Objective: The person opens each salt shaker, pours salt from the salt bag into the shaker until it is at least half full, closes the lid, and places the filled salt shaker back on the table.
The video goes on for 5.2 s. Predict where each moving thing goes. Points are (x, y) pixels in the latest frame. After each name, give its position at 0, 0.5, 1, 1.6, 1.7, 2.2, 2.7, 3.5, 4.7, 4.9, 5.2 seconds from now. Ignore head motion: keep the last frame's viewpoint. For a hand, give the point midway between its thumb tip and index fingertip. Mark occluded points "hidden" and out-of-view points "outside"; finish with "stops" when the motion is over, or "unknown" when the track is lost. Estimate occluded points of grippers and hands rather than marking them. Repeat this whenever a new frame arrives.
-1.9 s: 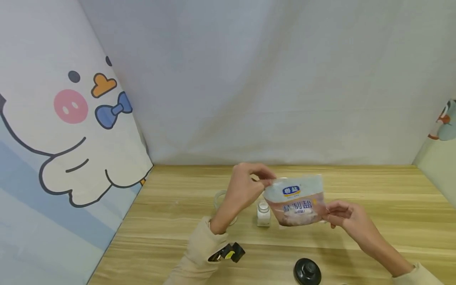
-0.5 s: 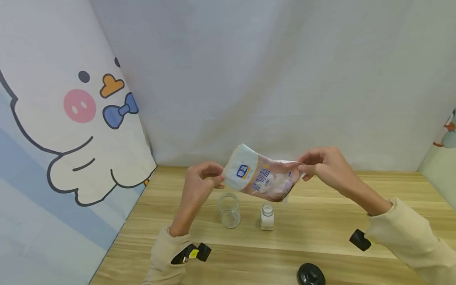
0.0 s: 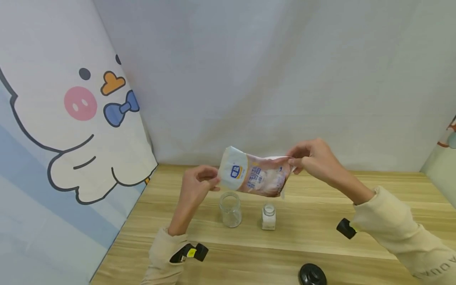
pink and white salt bag: (254, 173) (252, 177) (250, 179) stops
left hand: (218, 174) (218, 180) (217, 185) stops
right hand: (282, 160) (277, 161) (273, 162) (271, 163) stops

